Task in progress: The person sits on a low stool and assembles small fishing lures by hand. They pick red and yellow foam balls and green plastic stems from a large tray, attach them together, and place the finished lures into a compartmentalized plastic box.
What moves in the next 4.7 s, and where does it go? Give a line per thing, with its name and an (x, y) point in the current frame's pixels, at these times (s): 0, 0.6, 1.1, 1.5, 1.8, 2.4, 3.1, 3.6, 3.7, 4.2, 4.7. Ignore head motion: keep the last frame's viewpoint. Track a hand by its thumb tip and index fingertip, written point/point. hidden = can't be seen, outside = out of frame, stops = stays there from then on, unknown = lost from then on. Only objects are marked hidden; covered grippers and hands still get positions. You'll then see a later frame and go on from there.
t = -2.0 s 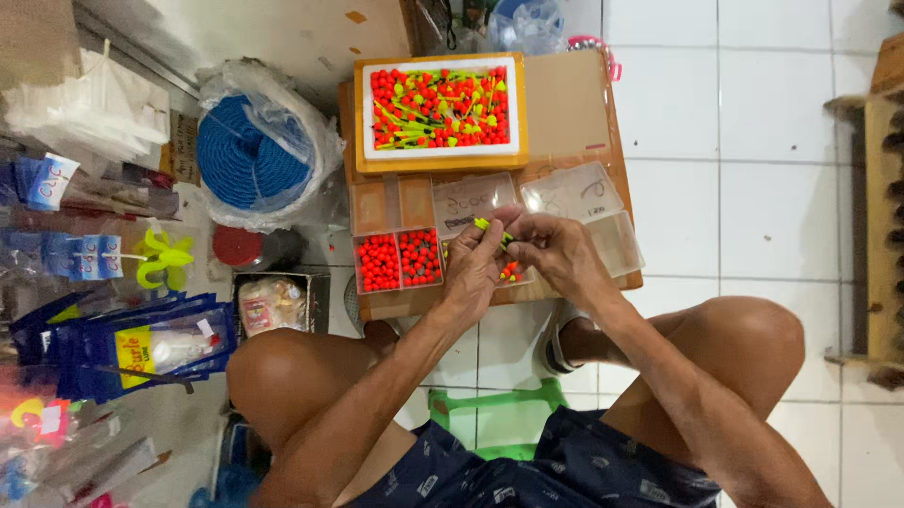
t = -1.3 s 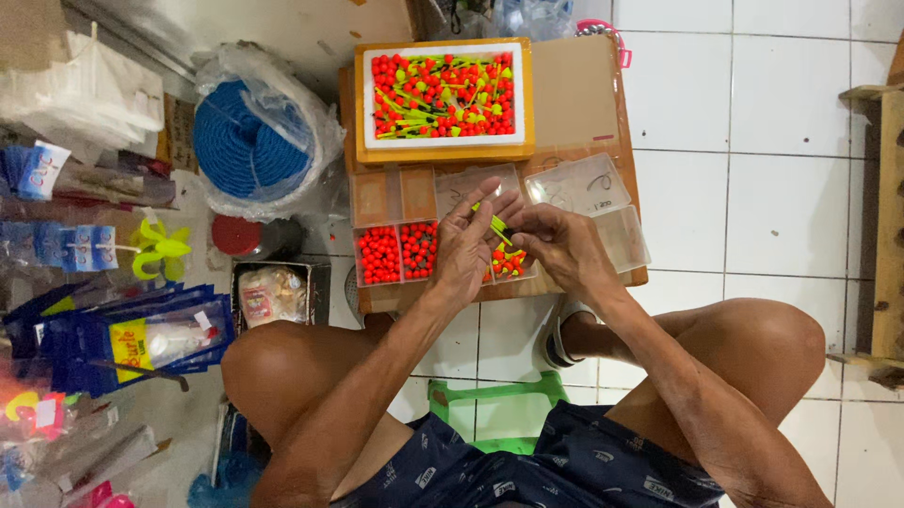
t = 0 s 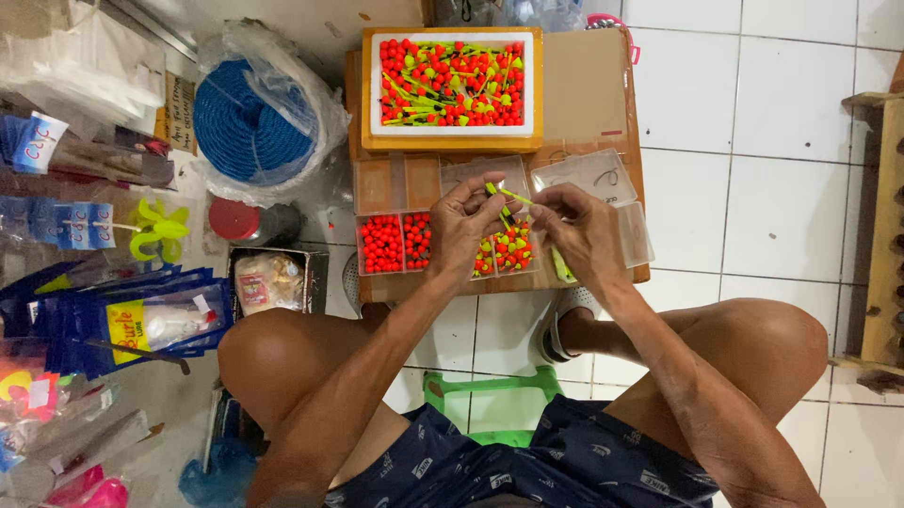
bunch of yellow-green black-tipped stems: (500, 206) (507, 211) (515, 218) (519, 220) (522, 225) (540, 242) (521, 235) (538, 250) stops
yellow-green black-tipped stem: (518, 198) (583, 234) hidden hidden hidden hidden hidden hidden hidden hidden hidden
left hand: (503, 197)/(501, 172) (510, 202)/(507, 178) (518, 210)/(516, 187) (524, 214)/(524, 188) (527, 213)/(524, 183) (544, 244)/(542, 204) (527, 225)/(532, 200) (548, 244)/(554, 215) (547, 248)/(553, 214) (545, 247)/(558, 230) (543, 243)/(552, 224)
right hand: (531, 209)/(534, 203) (606, 223)/(597, 225) (593, 247)/(571, 244) (590, 240)/(562, 229) (597, 237)/(570, 226) (548, 237)/(543, 230) (586, 238)/(571, 236) (577, 237)/(567, 226) (560, 241)/(556, 231) (573, 228)/(571, 224) (573, 250)/(564, 246)

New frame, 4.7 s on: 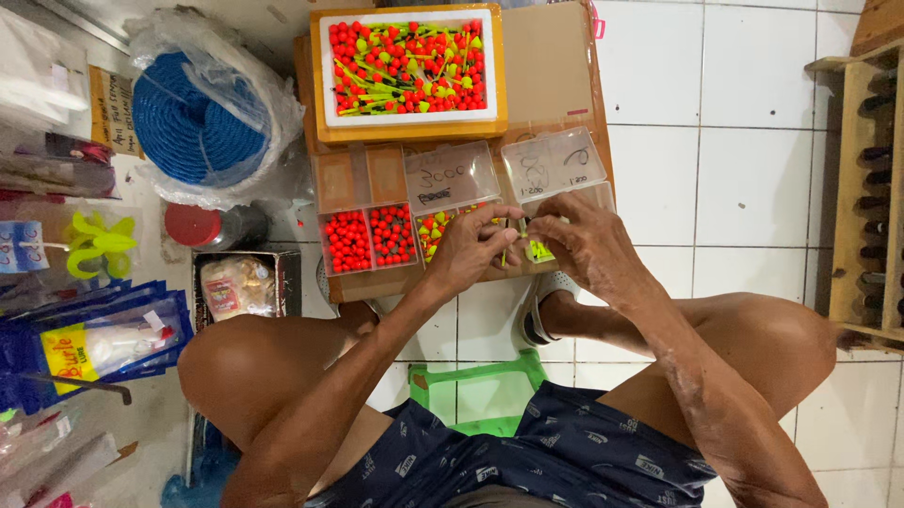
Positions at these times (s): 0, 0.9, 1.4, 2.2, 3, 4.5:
left hand: (512, 232)/(521, 211) (494, 205)/(507, 196) (516, 222)/(527, 201) (487, 201)/(503, 192) (492, 197)/(510, 189) (479, 204)/(492, 206)
right hand: (543, 238)/(534, 234) (548, 230)/(545, 227) (511, 237)/(506, 232) (559, 234)/(559, 226) (519, 185)/(516, 178) (394, 87)/(419, 82)

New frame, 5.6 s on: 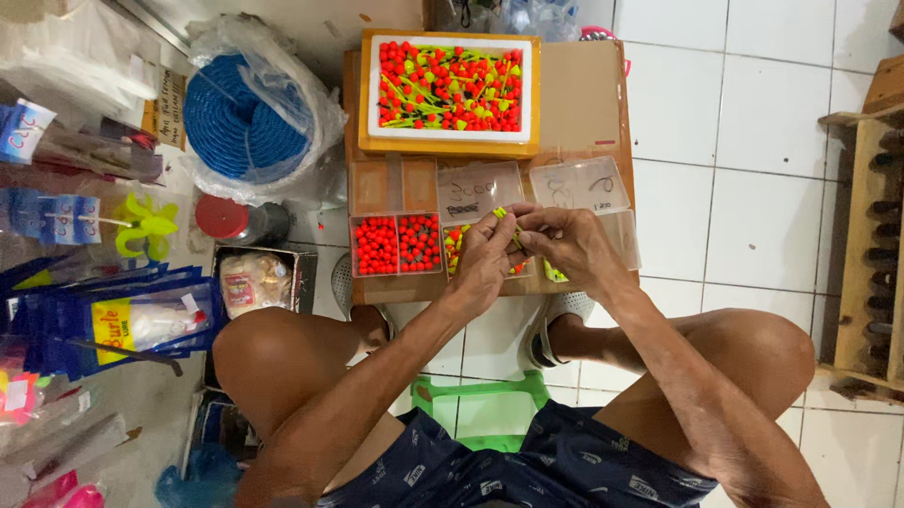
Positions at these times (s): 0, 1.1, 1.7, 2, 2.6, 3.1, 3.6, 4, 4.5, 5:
bunch of yellow-green black-tipped stems: (506, 222) (495, 229) (513, 237) (519, 237) (525, 231) (530, 226) (524, 223) (508, 217) (522, 229) (542, 245)
left hand: (515, 212)/(530, 204) (501, 215)/(505, 195) (520, 232)/(531, 207) (533, 240)/(537, 199) (535, 267)/(543, 211) (537, 236)/(538, 219) (525, 222)/(526, 225) (511, 214)/(515, 217) (523, 228)/(527, 230) (544, 250)/(540, 232)
right hand: (510, 238)/(504, 226) (555, 227)/(552, 224) (575, 257)/(554, 256) (570, 229)/(553, 219) (537, 260)/(532, 254) (542, 239)/(544, 232) (533, 247)/(536, 244) (570, 251)/(570, 245) (581, 268)/(580, 269) (547, 243)/(544, 238)

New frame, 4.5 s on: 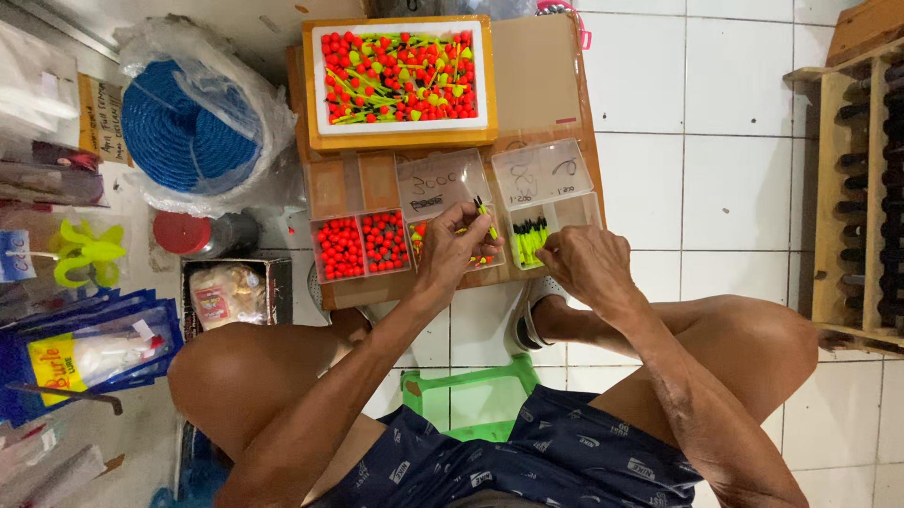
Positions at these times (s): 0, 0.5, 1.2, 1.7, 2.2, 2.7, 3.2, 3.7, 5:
bunch of yellow-green black-tipped stems: (486, 217) (507, 231) (497, 229) hidden hidden hidden hidden hidden hidden
left hand: (486, 216)/(491, 218) (509, 236)/(504, 218) (500, 230)/(495, 199) (508, 230)/(508, 219) (486, 213)/(495, 196) (485, 216)/(494, 198) (488, 217)/(500, 202) (481, 217)/(494, 203) (434, 200)/(449, 189)
right hand: (548, 251)/(547, 252) (511, 230)/(508, 224) (540, 234)/(541, 233) (513, 238)/(504, 231) (546, 231)/(546, 227) (550, 236)/(539, 225) (554, 234)/(525, 220) (486, 171)/(485, 167) (396, 92)/(395, 91)

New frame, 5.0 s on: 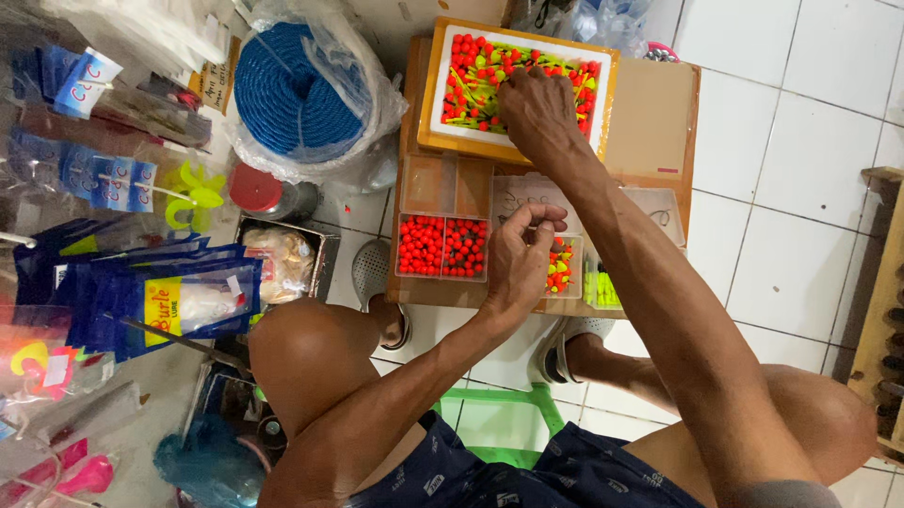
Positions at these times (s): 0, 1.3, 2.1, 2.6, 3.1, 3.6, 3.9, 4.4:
bunch of yellow-green black-tipped stems: hidden (524, 145) (552, 240) (527, 234) (548, 250) (553, 265) (551, 255) (523, 232)
left hand: (546, 225)/(564, 218) (485, 158)/(488, 136) (554, 222)/(576, 229) (533, 221)/(549, 221) (555, 234)/(569, 232) (556, 233)/(575, 231) (561, 231)/(570, 220) (529, 214)/(533, 206)
right hand: (513, 107)/(513, 105) (515, 147)/(542, 156) (558, 268)/(555, 261) (615, 260)/(628, 219) (641, 284)/(633, 255) (636, 282)/(623, 277) (582, 293)/(584, 286) (598, 282)/(601, 286)

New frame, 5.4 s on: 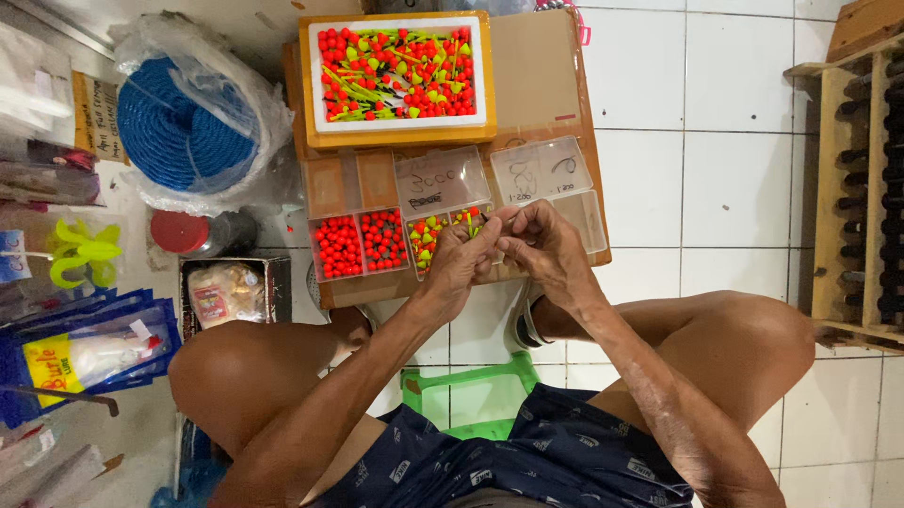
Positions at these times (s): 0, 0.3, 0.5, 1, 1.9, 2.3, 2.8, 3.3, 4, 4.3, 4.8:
bunch of yellow-green black-tipped stems: (473, 230) (451, 221) (458, 226) (468, 230) (469, 232) (468, 228) (468, 224) (458, 221) (468, 225) (482, 220) (481, 222)
left hand: (501, 217)/(512, 212) (456, 194)/(476, 188) (452, 201)/(474, 188) (466, 205)/(481, 187) (472, 211)/(487, 196) (471, 207)/(485, 192) (472, 210)/(487, 192) (464, 206)/(480, 190) (470, 205)/(492, 193) (479, 216)/(500, 201) (481, 217)/(504, 208)
right hand: (499, 240)/(516, 231) (552, 227)/(553, 213) (547, 241)/(545, 230) (502, 243)/(496, 233) (543, 210)/(541, 186) (533, 236)/(528, 235) (491, 254)/(472, 252) (540, 215)/(530, 200) (529, 221)/(516, 215) (489, 244)/(476, 244) (487, 241)/(464, 244)

